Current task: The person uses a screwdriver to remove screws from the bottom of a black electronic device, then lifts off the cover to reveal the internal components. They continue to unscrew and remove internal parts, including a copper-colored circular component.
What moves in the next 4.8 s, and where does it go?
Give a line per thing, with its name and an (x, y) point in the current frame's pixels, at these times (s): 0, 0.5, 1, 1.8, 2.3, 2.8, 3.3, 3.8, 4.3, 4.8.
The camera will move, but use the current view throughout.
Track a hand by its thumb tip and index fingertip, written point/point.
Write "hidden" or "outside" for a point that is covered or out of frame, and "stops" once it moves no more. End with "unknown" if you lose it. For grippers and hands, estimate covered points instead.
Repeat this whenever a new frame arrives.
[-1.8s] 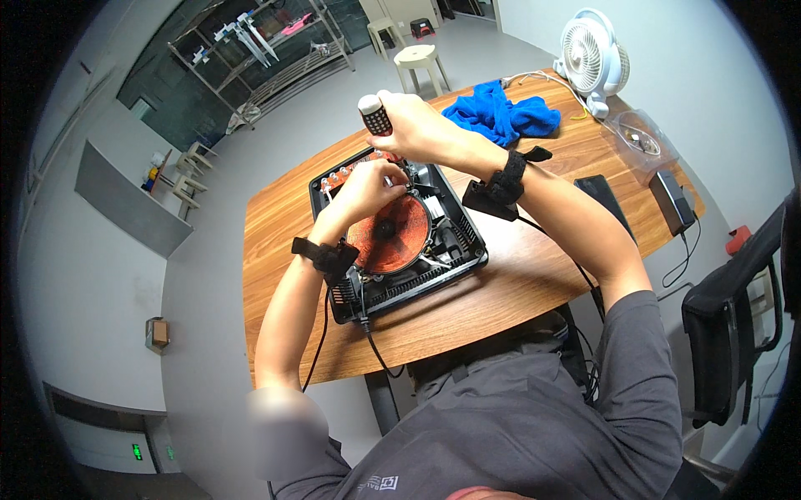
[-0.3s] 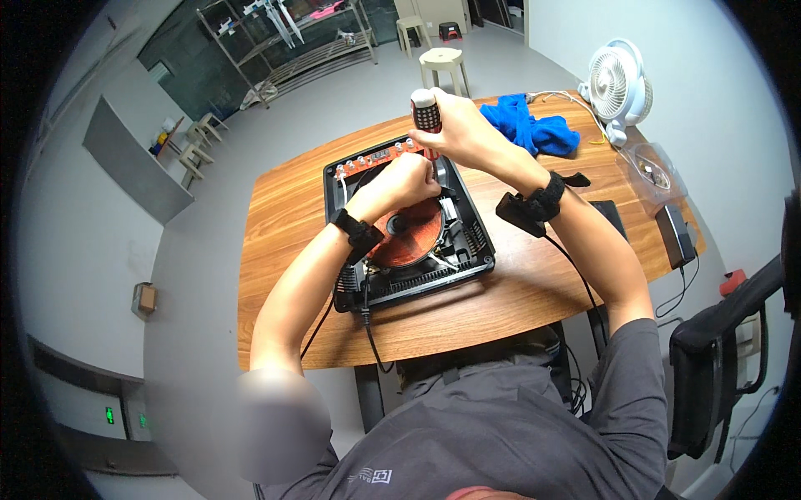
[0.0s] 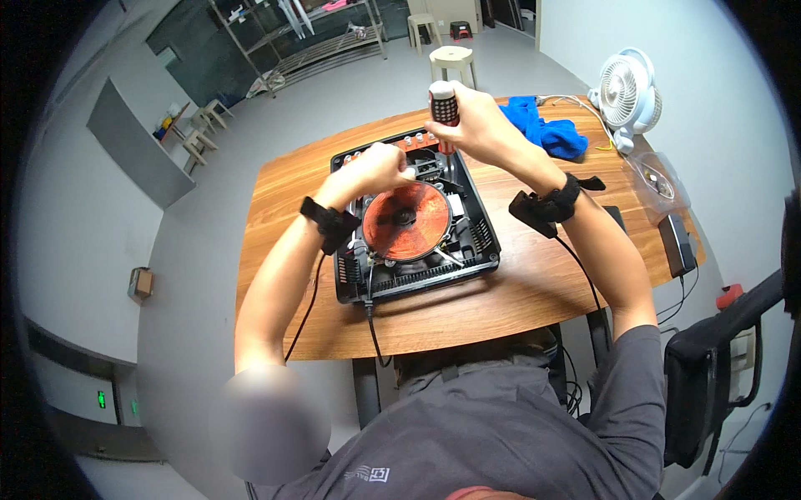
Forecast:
screwdriver with red, black and white handle: (446, 125) (441, 140) (459, 147) (521, 189) (512, 200) (510, 202) (509, 220) stops
round copper induction coil: (407, 220) (407, 220) (407, 220) (407, 220) (407, 220) (404, 220) (400, 223) (402, 217) (418, 185) (416, 189)
left hand: (407, 178)/(396, 178) (312, 241)/(307, 242) (317, 247)/(310, 250) (337, 214)/(333, 213) (372, 220)/(365, 210) (377, 218)/(366, 208) (375, 222)/(363, 213) (370, 220)/(365, 211) (375, 191)/(371, 183) (374, 193)/(376, 187)
right hand: (427, 123)/(439, 103) (425, 130)/(445, 114) (447, 134)/(462, 119) (507, 173)/(523, 155) (497, 187)/(515, 168) (494, 173)/(516, 160) (452, 200)/(473, 201) (441, 203)/(460, 213) (447, 171)/(463, 178) (447, 174)/(464, 178)

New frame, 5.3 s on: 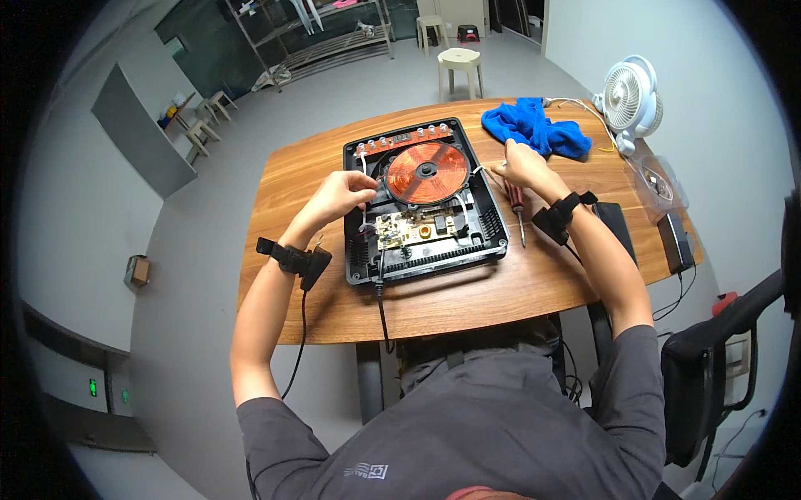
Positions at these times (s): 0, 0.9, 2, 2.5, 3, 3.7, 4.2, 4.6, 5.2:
screwdriver with red, black and white handle: (514, 196) (511, 120) (344, 176) (346, 177) (345, 178) (361, 181) stops
left hand: (373, 195)/(374, 191) (377, 213)/(378, 207) (373, 200)/(371, 193) (373, 201)/(372, 194) (374, 204)/(367, 196) (367, 189)/(369, 183) (367, 190)/(361, 186) (364, 196)/(360, 190) (366, 200)/(363, 187)
right hand: (492, 168)/(509, 152) (507, 96)/(522, 84) (345, 178)/(356, 151) (345, 178)/(356, 152) (340, 178)/(355, 153) (344, 177)/(364, 165) (346, 172)/(346, 165) (329, 176)/(341, 169) (337, 176)/(341, 172)

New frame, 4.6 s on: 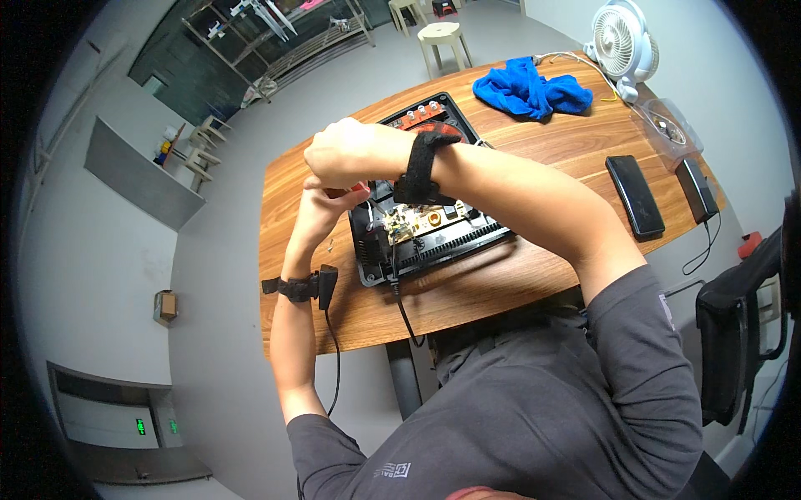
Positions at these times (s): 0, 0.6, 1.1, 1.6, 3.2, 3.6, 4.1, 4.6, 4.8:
screwdriver with red, black and white handle: (350, 190) (352, 191) (355, 187) (350, 190) (349, 185) (346, 189) (347, 181) (334, 167) (320, 151)
left hand: (365, 194)/(360, 189) (368, 197)/(363, 184) (364, 197)/(359, 187) (365, 198)/(358, 190) (364, 196)/(360, 187) (365, 199)/(361, 193) (373, 217)/(375, 211) (363, 212)/(358, 207) (345, 207)/(339, 206)
right hand: (323, 182)/(335, 172) (332, 180)/(336, 175) (339, 179)/(340, 175) (334, 181)/(330, 171) (333, 182)/(334, 152) (336, 181)/(334, 146) (334, 174)/(330, 144) (320, 161)/(319, 128) (305, 143)/(311, 114)

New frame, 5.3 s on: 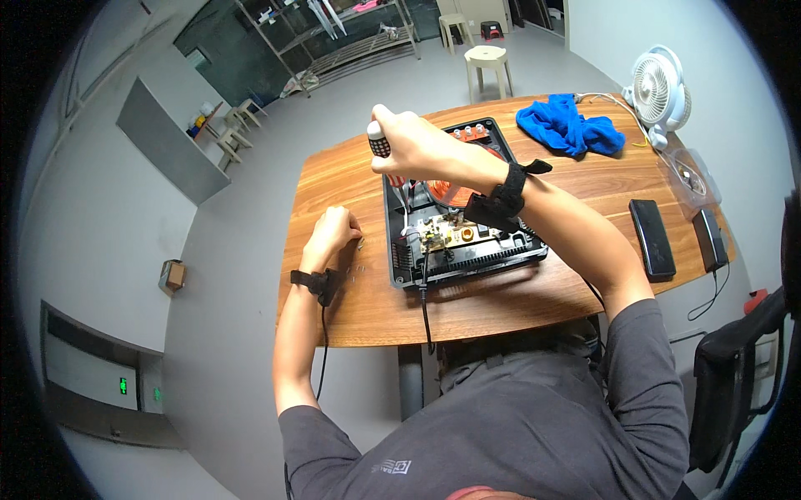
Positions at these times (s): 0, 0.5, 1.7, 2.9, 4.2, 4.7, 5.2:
screwdriver with red, black and white handle: (390, 169) (397, 186) (407, 203) (409, 199) (393, 214) stops
left hand: (357, 234)/(354, 231) (366, 215)/(368, 206) (417, 231)/(410, 221) (421, 227)/(406, 223) (409, 227)/(405, 219) (409, 233)/(404, 222) (411, 232)/(403, 227)
right hand: (378, 157)/(382, 129) (381, 179)/(385, 147) (390, 210)/(392, 179) (390, 207)/(392, 177) (382, 205)/(396, 187) (384, 212)/(381, 198) (379, 206)/(391, 194)

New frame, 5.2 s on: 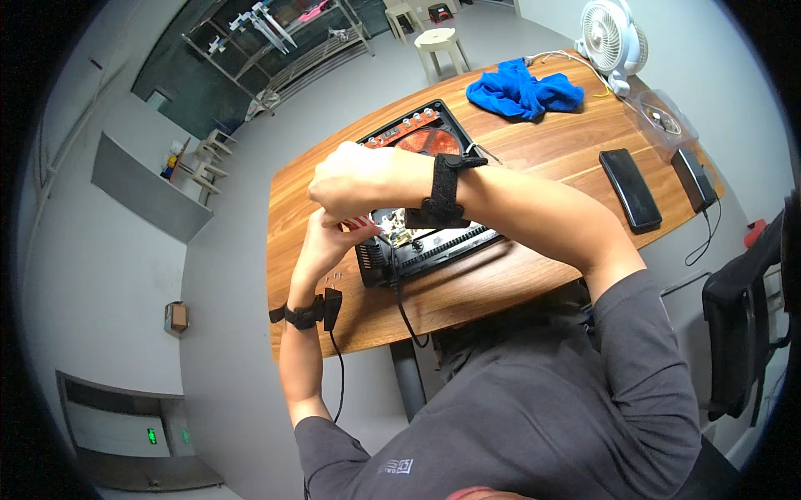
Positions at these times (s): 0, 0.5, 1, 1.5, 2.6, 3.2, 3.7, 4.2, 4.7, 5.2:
screwdriver with red, black and white handle: (354, 222) (352, 222) (355, 219) (354, 219) (351, 215) (350, 211) (351, 209) stops
left hand: (376, 230)/(367, 227) (368, 229)/(362, 218) (371, 226)/(368, 213) (367, 228)/(367, 217) (375, 224)/(370, 215) (378, 224)/(367, 214) (378, 222)/(370, 212) (381, 224)/(367, 210) (377, 220)/(367, 213) (379, 223)/(365, 217)
right hand: (336, 213)/(346, 198) (335, 212)/(331, 193) (331, 214)/(321, 186) (340, 206)/(334, 187) (339, 208)/(333, 175) (342, 214)/(337, 182) (345, 208)/(337, 185) (342, 210)/(336, 179) stops

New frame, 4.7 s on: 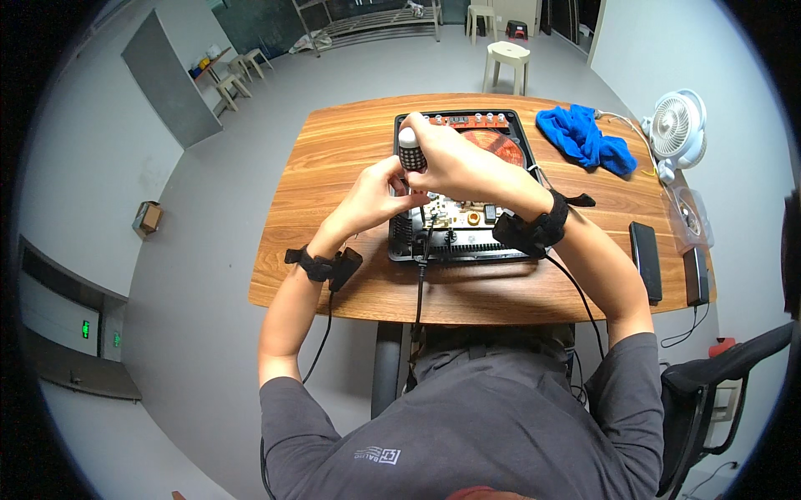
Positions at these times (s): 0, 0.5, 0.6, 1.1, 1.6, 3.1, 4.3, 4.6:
screwdriver with red, black and white handle: (414, 170) (413, 169) (412, 168) (405, 138) (392, 123) (572, 189) (544, 169) (544, 169)
left hand: (424, 195)/(414, 185) (425, 200)/(411, 188) (426, 196)/(411, 186) (402, 208)/(405, 192) (382, 192)/(384, 187) (358, 196)/(357, 189) (411, 204)/(411, 199) (418, 207)/(417, 202)
right hand: (401, 178)/(406, 137) (398, 171)/(408, 138) (396, 169)/(411, 137) (383, 130)/(407, 102) (371, 110)/(399, 84) (559, 161)/(570, 171) (447, 212)/(437, 204) (446, 225)/(450, 218)

